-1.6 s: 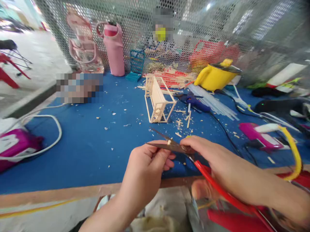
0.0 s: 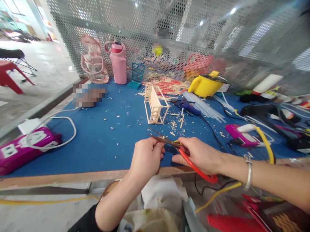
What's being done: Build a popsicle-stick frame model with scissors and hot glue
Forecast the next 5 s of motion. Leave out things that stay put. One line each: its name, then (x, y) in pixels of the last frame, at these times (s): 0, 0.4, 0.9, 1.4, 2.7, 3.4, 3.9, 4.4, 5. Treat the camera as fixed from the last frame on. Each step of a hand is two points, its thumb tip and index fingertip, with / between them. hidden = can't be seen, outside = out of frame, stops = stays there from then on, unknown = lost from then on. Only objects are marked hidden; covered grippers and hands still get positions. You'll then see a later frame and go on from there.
scissors with red and yellow handles: (177, 145) (178, 145) (178, 145) (217, 137) (200, 131) stops
tiny wooden stick piece: hidden hidden hidden hidden (160, 113) (169, 115) (170, 120) (158, 112) (155, 110)
left hand: (163, 141)/(165, 151) (163, 142)/(164, 152) (164, 141)/(166, 152) (142, 130)/(138, 127) (157, 117)/(155, 109) (166, 116)/(170, 115) (172, 119)/(170, 128) (150, 115)/(146, 92) (154, 114)/(147, 92)
right hand: (172, 158)/(182, 154) (173, 156)/(184, 154) (183, 154)/(184, 157) (217, 145)/(223, 152) (163, 115)/(160, 117) (171, 112)/(167, 121) (175, 124)/(171, 121) (161, 113)/(160, 115) (158, 111)/(158, 112)

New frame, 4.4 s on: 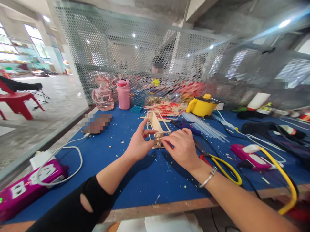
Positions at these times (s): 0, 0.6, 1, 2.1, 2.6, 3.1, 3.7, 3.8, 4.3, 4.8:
tiny wooden stick piece: (161, 139) (158, 136) (157, 136) (164, 133) (163, 134) (163, 135) (160, 139) (160, 139) hidden hidden
left hand: (153, 141)/(148, 119) (157, 140)/(149, 120) (156, 140)/(151, 120) (159, 138)/(153, 121) (159, 140)/(154, 122) (159, 138)/(153, 121) (160, 139)/(155, 120) (161, 139)/(159, 123) (144, 123)/(147, 124) (148, 136)/(147, 138)
right hand: (163, 139)/(163, 141) (160, 138)/(160, 138) (160, 137)/(159, 138) (169, 137)/(165, 134) (176, 135)/(172, 129) (169, 140)/(164, 137) (164, 142)/(158, 139) (164, 143)/(158, 139) (183, 133)/(178, 122) (186, 121)/(189, 122)

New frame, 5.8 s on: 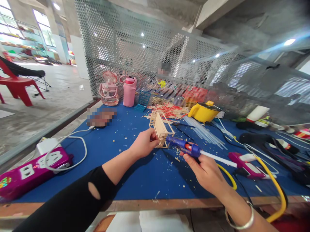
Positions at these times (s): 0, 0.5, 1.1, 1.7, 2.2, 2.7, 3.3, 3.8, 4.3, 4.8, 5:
blue hot glue gun: (186, 146) (187, 145) (187, 145) (199, 150) (188, 127) (193, 130) stops
tiny wooden stick piece: hidden hidden hidden hidden hidden (165, 136) (169, 138) stops
left hand: (158, 141)/(153, 140) (158, 141)/(153, 140) (158, 141)/(154, 140) (155, 141)/(153, 139) (151, 124)/(151, 127) (167, 131)/(164, 148) (171, 136)/(165, 149) (172, 136)/(167, 149) (168, 132)/(166, 142) (169, 139)/(173, 139) (160, 131)/(163, 129)
right hand: (185, 154)/(179, 146) (185, 153)/(181, 148) (185, 153)/(181, 145) (197, 156)/(194, 143) (195, 129)/(193, 123) (170, 141)/(165, 139) (171, 142)/(166, 140) (173, 143)/(169, 142) (173, 138)/(171, 140) stops

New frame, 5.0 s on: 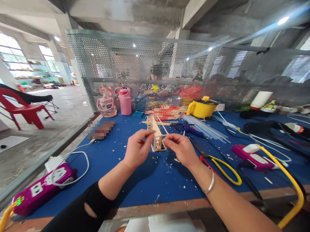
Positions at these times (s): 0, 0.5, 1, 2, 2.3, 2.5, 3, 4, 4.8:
left hand: (152, 135)/(155, 132) (159, 144)/(158, 144) (158, 143)/(157, 144) (160, 142)/(154, 132) (161, 139)/(154, 129) (161, 141)/(155, 129) (139, 130)/(136, 124) outside/(200, 203) outside
right hand: (163, 140)/(163, 142) (162, 140)/(161, 143) (160, 140)/(159, 143) (170, 134)/(170, 135) (171, 136)/(166, 132) (171, 137)/(166, 132) (175, 133)/(175, 131) (202, 197)/(189, 164) outside

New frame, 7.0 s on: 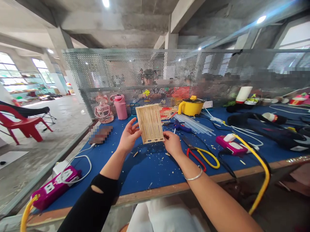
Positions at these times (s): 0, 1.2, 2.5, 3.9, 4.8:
scissors with red and yellow handles: (190, 148) (190, 148) (190, 148) (190, 148) (168, 161)
wooden stick frame model: (150, 124) (148, 132) (148, 135) stops
short wooden stick: (168, 154) (168, 154) (168, 154) (159, 166) (157, 154)
left hand: (143, 131)/(137, 119) (135, 127)/(138, 129) (135, 137)/(133, 141) (158, 167)/(159, 171) (157, 154)/(158, 162)
right hand: (162, 138)/(157, 136) (157, 136)/(157, 138) (178, 148)/(176, 146) (182, 152)/(180, 146) (175, 178)/(172, 168)

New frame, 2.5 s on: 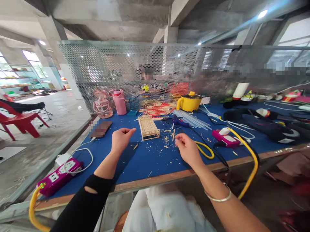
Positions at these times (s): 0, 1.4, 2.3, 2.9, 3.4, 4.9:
scissors with red and yellow handles: (196, 144) (196, 144) (167, 148) (165, 146) (166, 146) (161, 150)
short wooden stick: (166, 147) (158, 156) (157, 145) (158, 147) (157, 147) (156, 149)
left hand: (136, 130)/(134, 134) (158, 157)/(159, 160) (157, 144)/(157, 152) (158, 145)/(160, 152) (157, 149)/(159, 157) (154, 150)/(157, 157)
right hand: (176, 139)/(175, 138) (180, 143)/(178, 138) (174, 165)/(171, 157) (168, 162)/(171, 163) (166, 161)/(176, 163) (175, 164)/(178, 163)

